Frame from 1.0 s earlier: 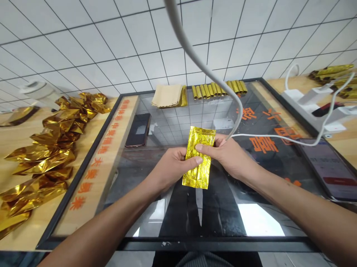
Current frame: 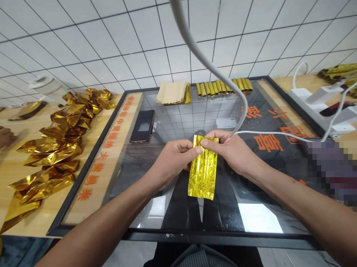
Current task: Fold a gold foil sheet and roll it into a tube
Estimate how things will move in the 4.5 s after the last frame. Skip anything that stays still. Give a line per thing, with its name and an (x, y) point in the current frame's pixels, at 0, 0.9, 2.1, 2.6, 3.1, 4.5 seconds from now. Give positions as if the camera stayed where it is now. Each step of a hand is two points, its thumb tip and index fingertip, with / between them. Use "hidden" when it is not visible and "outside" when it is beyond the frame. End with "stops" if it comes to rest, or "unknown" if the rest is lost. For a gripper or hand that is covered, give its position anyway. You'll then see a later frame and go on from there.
folded gold foil sheet: (203, 168) (204, 174) (206, 163) (208, 154) (210, 147) (205, 150)
left hand: (207, 152)/(198, 158) (198, 142)/(193, 152) (206, 156)/(195, 161) (202, 154)/(195, 162) (199, 152)/(196, 158) (206, 166)/(202, 162)
right hand: (200, 142)/(206, 147) (196, 149)/(202, 151) (203, 137)/(211, 143) (209, 130)/(216, 135) (214, 125)/(220, 131) (207, 135)/(210, 134)

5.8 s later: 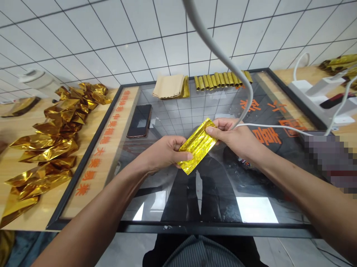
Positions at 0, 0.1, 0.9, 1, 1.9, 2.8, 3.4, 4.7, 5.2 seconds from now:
folded gold foil sheet: (198, 146) (195, 150) (194, 166) (194, 166) (195, 151) (200, 138) (201, 138) (197, 143) (198, 142)
left hand: (199, 159)/(193, 154) (199, 150)/(192, 150) (197, 144)/(190, 150) (197, 144)/(190, 149) (194, 144)/(185, 153) (213, 170)/(206, 146) (213, 170)/(205, 146) (201, 176)/(195, 154) (198, 176)/(193, 157)
right hand: (203, 129)/(210, 136) (201, 131)/(209, 139) (195, 144)/(203, 150) (194, 145)/(203, 150) (198, 135)/(206, 141) (210, 126)/(212, 131) (210, 127)/(209, 109) (201, 144)/(195, 129) (201, 144)/(196, 129)

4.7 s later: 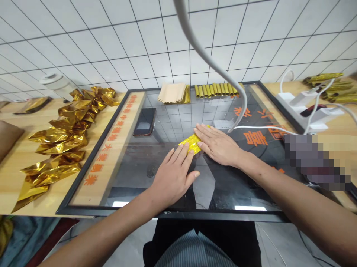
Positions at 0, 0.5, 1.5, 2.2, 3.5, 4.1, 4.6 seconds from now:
left hand: (197, 171)/(193, 152) (195, 171)/(190, 155) (209, 158)/(199, 138) (196, 157)/(195, 145) (194, 169)/(189, 150) (206, 179)/(200, 157) (201, 174)/(194, 156)
right hand: (199, 143)/(194, 131) (199, 143)/(195, 130) (199, 144)/(193, 130) (206, 139)/(203, 126) (192, 161)/(188, 141) stops

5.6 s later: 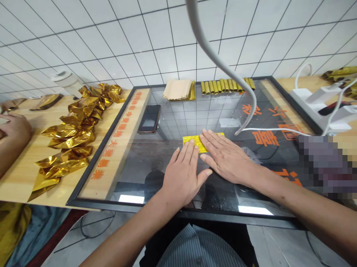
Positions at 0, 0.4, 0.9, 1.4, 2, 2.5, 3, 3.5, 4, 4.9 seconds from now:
left hand: (211, 170)/(197, 147) (208, 169)/(198, 147) (238, 152)/(224, 132) (226, 145)/(210, 128) (204, 154)/(196, 136) (195, 152)/(188, 136) (215, 170)/(203, 145) (199, 169)/(191, 148) (209, 167)/(204, 144) (204, 159)/(200, 142)
right hand: (202, 157)/(200, 137) (207, 155)/(205, 135) (211, 158)/(204, 135) (211, 155)/(205, 131) (207, 155)/(204, 134) (206, 155)/(206, 136) (207, 155)/(206, 136) (206, 155)/(206, 136) (207, 155)/(206, 136) (203, 159)/(208, 139)

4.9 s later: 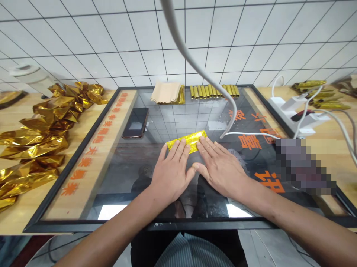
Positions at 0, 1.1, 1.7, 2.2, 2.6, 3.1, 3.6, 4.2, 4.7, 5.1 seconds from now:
left hand: (194, 165)/(190, 147) (197, 166)/(190, 147) (197, 165)/(189, 145) (186, 167)/(176, 146) (196, 168)/(186, 142) (191, 168)/(183, 146) (191, 167)/(185, 143) (193, 169)/(184, 146) (187, 168)/(185, 146) (192, 169)/(185, 146)
right hand: (193, 165)/(198, 144) (190, 154)/(193, 137) (190, 156)/(192, 139) (190, 156)/(191, 138) (189, 155)/(191, 137) (196, 149)/(198, 134) (179, 161)/(181, 139) (194, 151)/(195, 133) (182, 171)/(181, 146) (191, 164)/(192, 143)

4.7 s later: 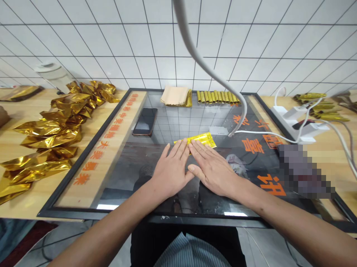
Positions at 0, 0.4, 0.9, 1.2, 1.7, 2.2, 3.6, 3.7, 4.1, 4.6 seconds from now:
left hand: (192, 167)/(191, 146) (197, 168)/(191, 147) (198, 167)/(191, 146) (193, 166)/(190, 143) (194, 169)/(186, 147) (189, 170)/(180, 149) (205, 181)/(193, 156) (202, 182)/(191, 157) (201, 185)/(188, 160) (220, 166)/(201, 142)
right hand: (188, 168)/(187, 146) (197, 163)/(197, 144) (203, 148)/(208, 130) (181, 159)/(184, 139) unknown

